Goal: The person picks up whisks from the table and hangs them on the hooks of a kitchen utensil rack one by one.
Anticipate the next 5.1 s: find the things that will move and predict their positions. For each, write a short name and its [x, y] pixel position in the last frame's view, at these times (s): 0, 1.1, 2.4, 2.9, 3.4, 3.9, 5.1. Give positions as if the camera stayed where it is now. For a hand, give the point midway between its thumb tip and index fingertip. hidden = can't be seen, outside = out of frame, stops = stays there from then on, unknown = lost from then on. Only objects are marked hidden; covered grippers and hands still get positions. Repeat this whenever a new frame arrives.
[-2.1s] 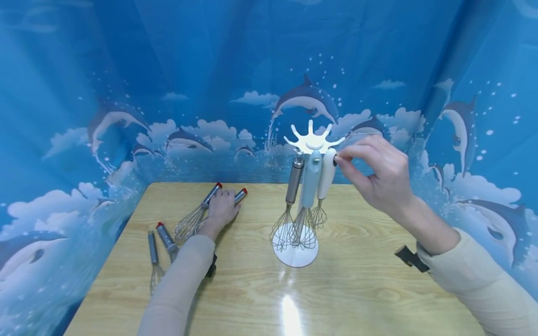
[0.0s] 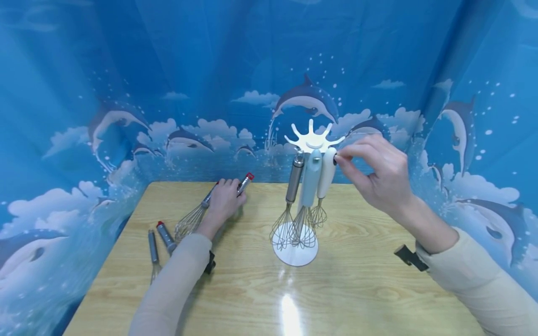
large steel whisk with red cap: [230, 197] [239, 189] [252, 185] [252, 181] [252, 179] [252, 178] [260, 182]
left hand: [240, 190] [248, 175] [263, 166] [263, 159] [263, 157] [265, 157] [275, 164]

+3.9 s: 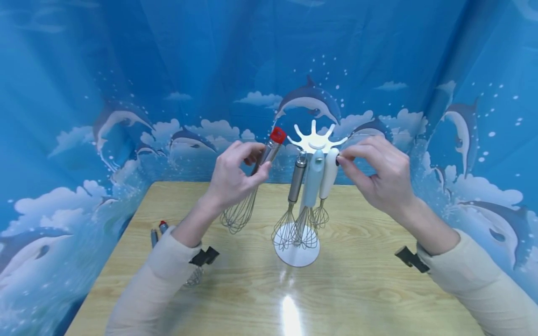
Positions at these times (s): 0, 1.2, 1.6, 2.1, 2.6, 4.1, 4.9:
large steel whisk with red cap: [255, 178] [262, 182] [268, 185] [274, 190] [272, 192] [286, 192] [293, 194]
left hand: [267, 157] [278, 165] [282, 168] [285, 174] [283, 176] [293, 178] [299, 180]
right hand: [340, 156] [340, 156] [340, 156] [341, 157] [341, 156] [342, 146] [349, 145]

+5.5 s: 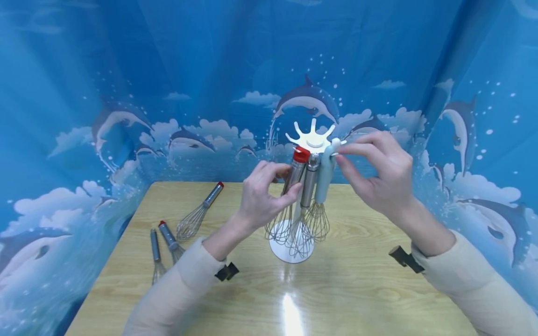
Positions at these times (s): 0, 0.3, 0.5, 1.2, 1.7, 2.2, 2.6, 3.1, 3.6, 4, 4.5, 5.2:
left hand: [296, 179] [296, 176] [294, 174] [259, 165] [235, 166] [222, 171] [218, 176] [216, 182] [217, 185] [217, 189] [215, 196] [214, 198]

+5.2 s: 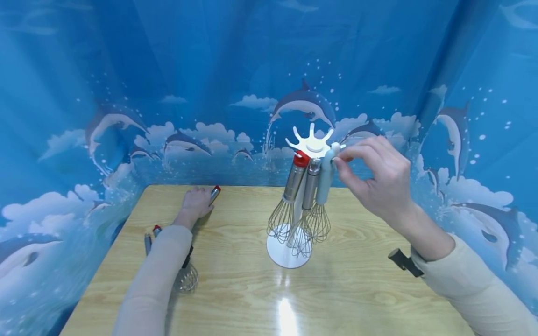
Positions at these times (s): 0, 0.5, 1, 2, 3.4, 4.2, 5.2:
steel whisk with red cap: [200, 211] [201, 210] [202, 208] [207, 203] [220, 190] [227, 186] [240, 188]
left hand: [210, 201] [210, 201] [212, 200] [216, 192] [230, 176] [239, 167] [255, 169]

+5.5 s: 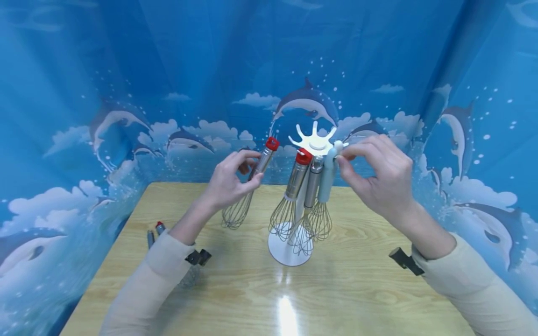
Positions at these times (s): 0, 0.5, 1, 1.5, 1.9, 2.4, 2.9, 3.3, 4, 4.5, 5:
steel whisk with red cap: [251, 182] [256, 179] [259, 173] [260, 177] [261, 179] [256, 178] [262, 181] [270, 185] [276, 191] [280, 195] [281, 197]
left hand: [261, 166] [266, 163] [267, 159] [270, 162] [271, 165] [269, 162] [275, 166] [279, 171] [282, 180] [283, 186] [285, 187]

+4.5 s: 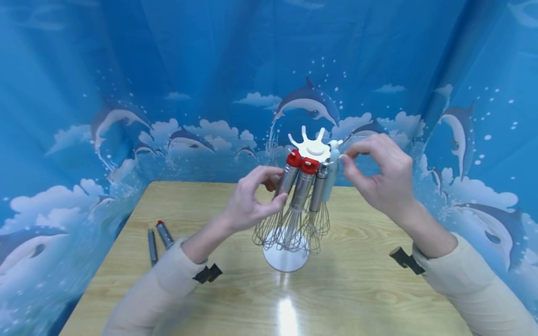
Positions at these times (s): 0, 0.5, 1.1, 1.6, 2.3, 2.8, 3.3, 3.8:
steel whisk with red cap: [281, 195] [282, 197] [292, 199] [306, 201] stops
white rotating utensil rack: [314, 149] [314, 149] [322, 150] [331, 149] stops
left hand: [284, 185] [286, 187] [296, 189] [310, 191] [310, 191] [294, 191] [256, 190] [220, 195]
right hand: [347, 154] [347, 153] [355, 149] [363, 146] stops

